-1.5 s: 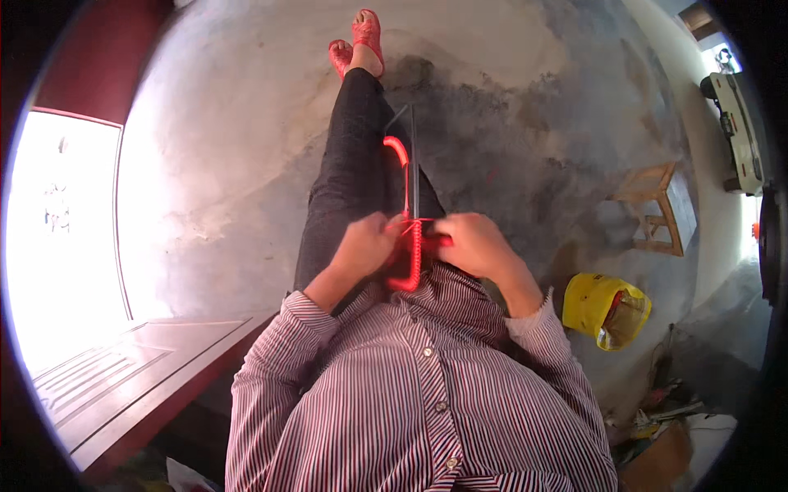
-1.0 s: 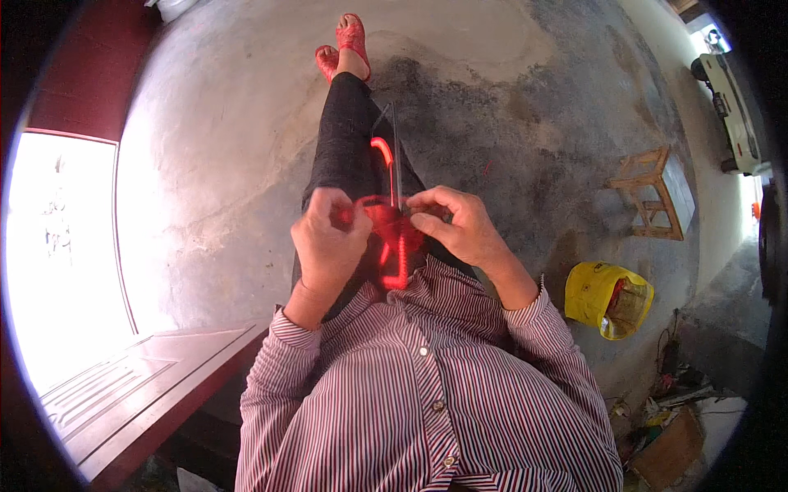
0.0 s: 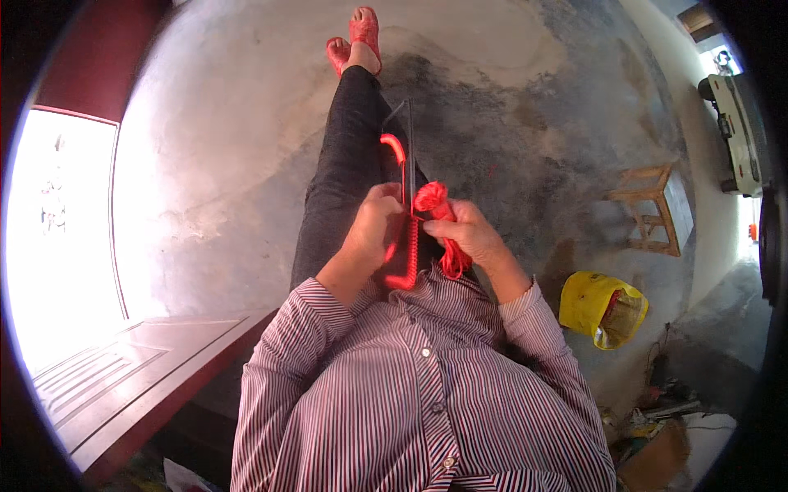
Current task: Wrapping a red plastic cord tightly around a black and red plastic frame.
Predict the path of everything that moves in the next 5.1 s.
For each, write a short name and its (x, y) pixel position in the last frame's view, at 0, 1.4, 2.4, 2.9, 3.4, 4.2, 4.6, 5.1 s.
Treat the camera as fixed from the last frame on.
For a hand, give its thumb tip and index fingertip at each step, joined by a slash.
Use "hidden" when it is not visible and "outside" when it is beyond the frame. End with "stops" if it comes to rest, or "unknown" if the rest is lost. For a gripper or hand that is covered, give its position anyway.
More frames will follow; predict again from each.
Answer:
black and red plastic frame: (403, 196) (397, 196) (412, 203) (406, 201) (402, 205) (405, 203) (413, 202) (416, 206)
bundle of red plastic cord: (445, 228) (388, 258) (465, 246) (491, 255) (422, 257) (612, 205) (447, 245) (468, 263)
left hand: (396, 196)/(408, 190) (393, 244)/(392, 227) (411, 239)/(419, 219) (402, 229)/(404, 206) (398, 232)/(383, 241) (396, 218)/(398, 197) (414, 219)/(415, 211) (413, 233)/(418, 221)
right hand: (430, 222)/(430, 218) (415, 252)/(416, 235) (449, 241)/(445, 235) (485, 264)/(478, 256) (438, 268)/(431, 246) (632, 180)/(625, 173) (433, 239)/(436, 241) (456, 258)/(456, 262)

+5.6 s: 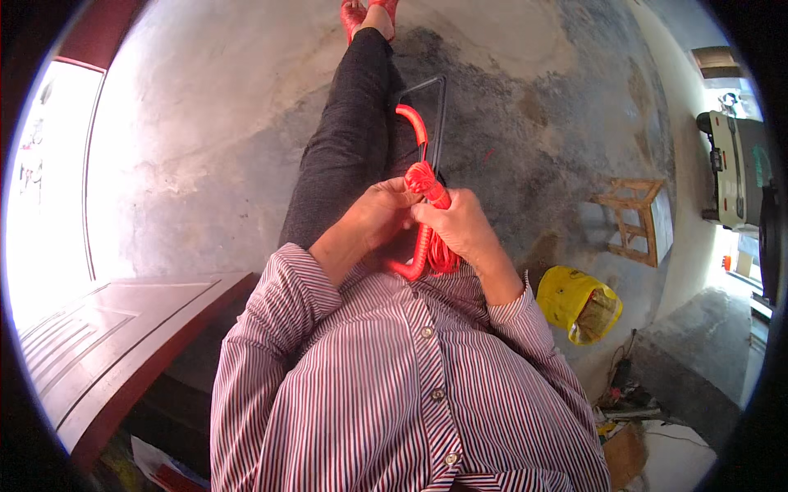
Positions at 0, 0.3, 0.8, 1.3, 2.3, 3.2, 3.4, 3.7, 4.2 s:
black and red plastic frame: (424, 180) (418, 176) (420, 175) (416, 174) (416, 176) (407, 177) (404, 172) (416, 174) (412, 173)
bundle of red plastic cord: (436, 219) (432, 239) (440, 208) (388, 238) (635, 370) (423, 220) (410, 224) (405, 215) (630, 185)
left hand: (419, 193)/(425, 191) (412, 187)/(418, 189) (435, 174)/(449, 170) (377, 227)/(395, 220) (409, 200)/(418, 190) (396, 207)/(387, 208) (369, 199)/(369, 199) (383, 165)/(394, 169) (404, 177)/(412, 175)
right hand: (415, 205)/(418, 214) (420, 241)/(425, 230) (466, 233)/(426, 224) (453, 212)/(452, 198) (661, 319)/(646, 328) (423, 226)/(423, 216) (419, 215)/(420, 202) (415, 229)/(422, 196) (664, 172)/(656, 156)

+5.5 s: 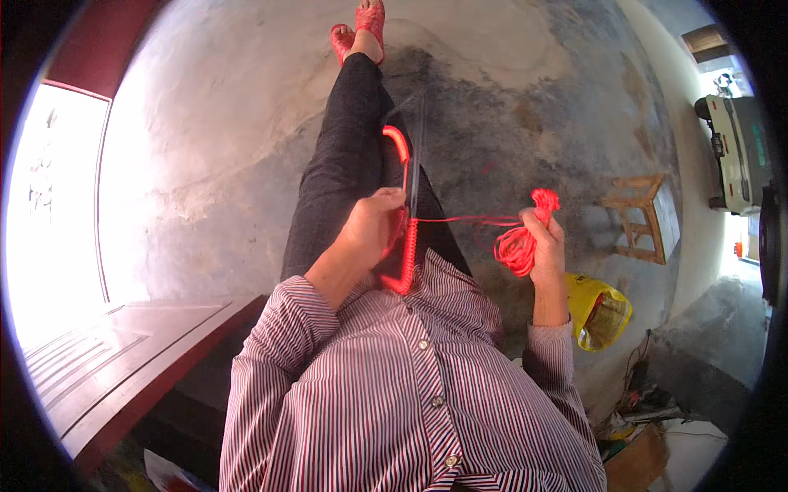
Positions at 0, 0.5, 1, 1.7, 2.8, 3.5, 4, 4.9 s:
bundle of red plastic cord: (524, 236) (379, 177) (371, 242) (632, 240) (559, 280) (398, 235) (590, 217) (509, 239)
left hand: (402, 202)/(409, 196) (361, 177)/(374, 156) (375, 235)/(373, 227) (404, 219)/(419, 208) (432, 224)/(444, 196) (383, 199)/(380, 199) (394, 213)/(392, 190) (401, 209)/(412, 200)
right hand: (529, 214)/(526, 211) (453, 235)/(422, 232) (407, 262)/(406, 240) (663, 235)/(660, 217) (583, 299)/(578, 256) (427, 237)/(429, 205) (604, 195)/(596, 188) (511, 216)/(494, 222)

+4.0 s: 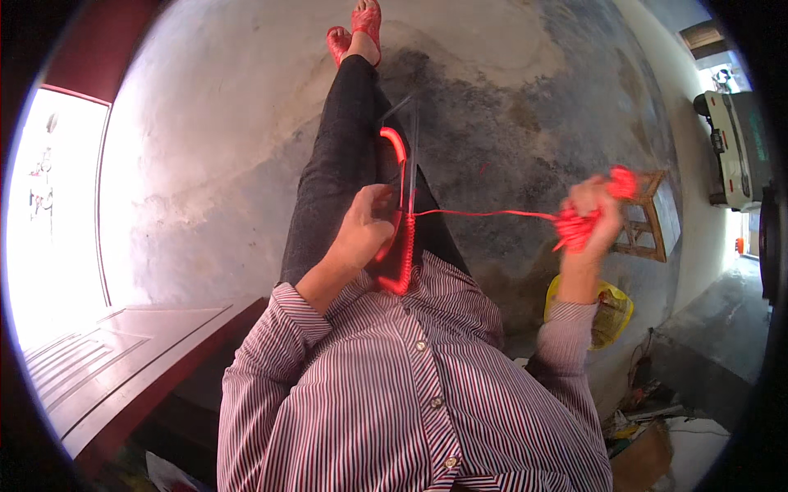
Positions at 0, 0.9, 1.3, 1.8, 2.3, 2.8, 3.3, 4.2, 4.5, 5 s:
black and red plastic frame: (403, 194) (405, 194) (403, 191) (396, 191) (405, 192) (408, 195) (409, 193) (398, 175) (378, 118) (306, 236)
bundle of red plastic cord: (589, 215) (506, 239) (436, 218) (375, 253) (565, 184) (460, 235) (473, 219) (635, 280) (495, 288) (423, 282)
left hand: (391, 215)/(388, 191) (397, 210)/(409, 201) (453, 237)/(451, 199) (382, 247)/(384, 227) (401, 215)/(414, 202) (410, 219)/(420, 205) (410, 213)/(418, 202) (452, 239)/(429, 214) (485, 228)/(445, 180) (379, 296)/(367, 245)
right hand: (602, 192)/(593, 185) (508, 216)/(491, 222) (471, 236)/(434, 221) (409, 246)/(408, 224) (604, 204)/(594, 175) (446, 217)/(446, 217) (454, 198)/(458, 204) (659, 267)/(653, 265) (490, 299)/(487, 264) (400, 286)/(383, 240)

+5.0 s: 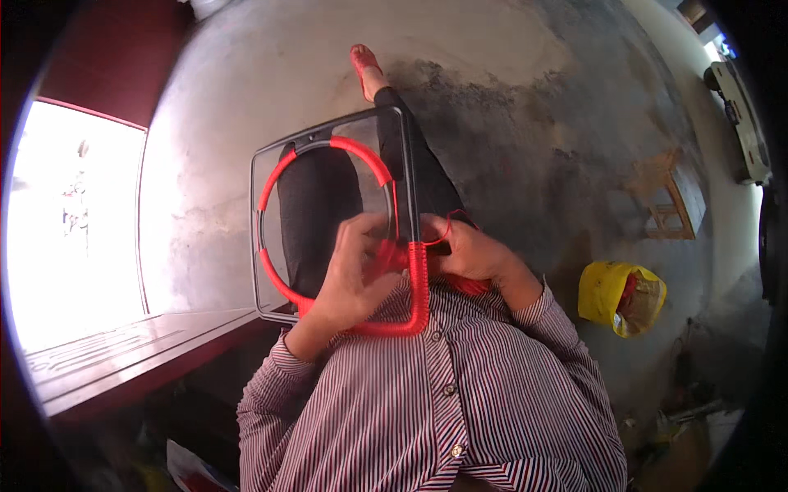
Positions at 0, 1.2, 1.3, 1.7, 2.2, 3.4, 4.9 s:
black and red plastic frame: (330, 223) (338, 220) (340, 219) stops
bundle of red plastic cord: (441, 264) (477, 253) (493, 227) (582, 206) (477, 235) (528, 238) (392, 247)
left hand: (398, 278)/(386, 230) (379, 246)/(390, 235) (385, 252)/(395, 237) (399, 252)/(404, 235) (420, 242)/(420, 254) (402, 220)/(410, 236) (372, 251)/(395, 217)
right hand: (419, 270)/(402, 227) (492, 249)/(493, 230) (496, 230)/(496, 216) (590, 177)/(584, 181) (454, 228)/(460, 237) (516, 216)/(517, 225) (434, 273)/(421, 257)

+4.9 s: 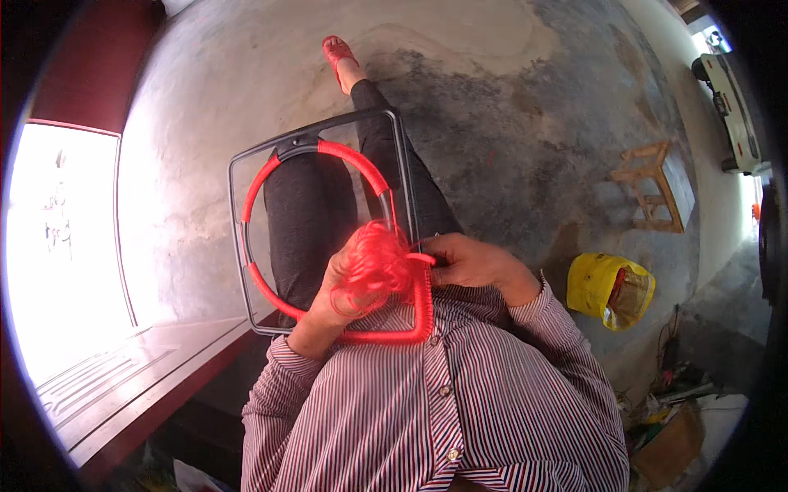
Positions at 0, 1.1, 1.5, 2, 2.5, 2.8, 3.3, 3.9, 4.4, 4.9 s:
bundle of red plastic cord: (376, 262) (613, 210) (473, 253) (566, 246) (524, 278) (443, 275) (382, 266) (542, 252) (493, 249) (545, 242)
left hand: (355, 270)/(377, 229) (409, 253)/(410, 257) (407, 258)/(406, 260) (397, 245)/(404, 258) (377, 245)/(391, 236) (397, 294)/(403, 255) (383, 290)/(379, 258) (368, 262)/(373, 233) (398, 256)/(400, 248) (407, 241)/(411, 252)
right hand: (421, 285)/(406, 266) (625, 184)/(612, 169) (460, 248)/(459, 238) (575, 220)/(574, 212) (540, 272)/(531, 244) (437, 276)/(419, 236) (403, 268)/(403, 242) (539, 248)/(536, 235) (484, 239)/(469, 217) (537, 221)/(540, 231)

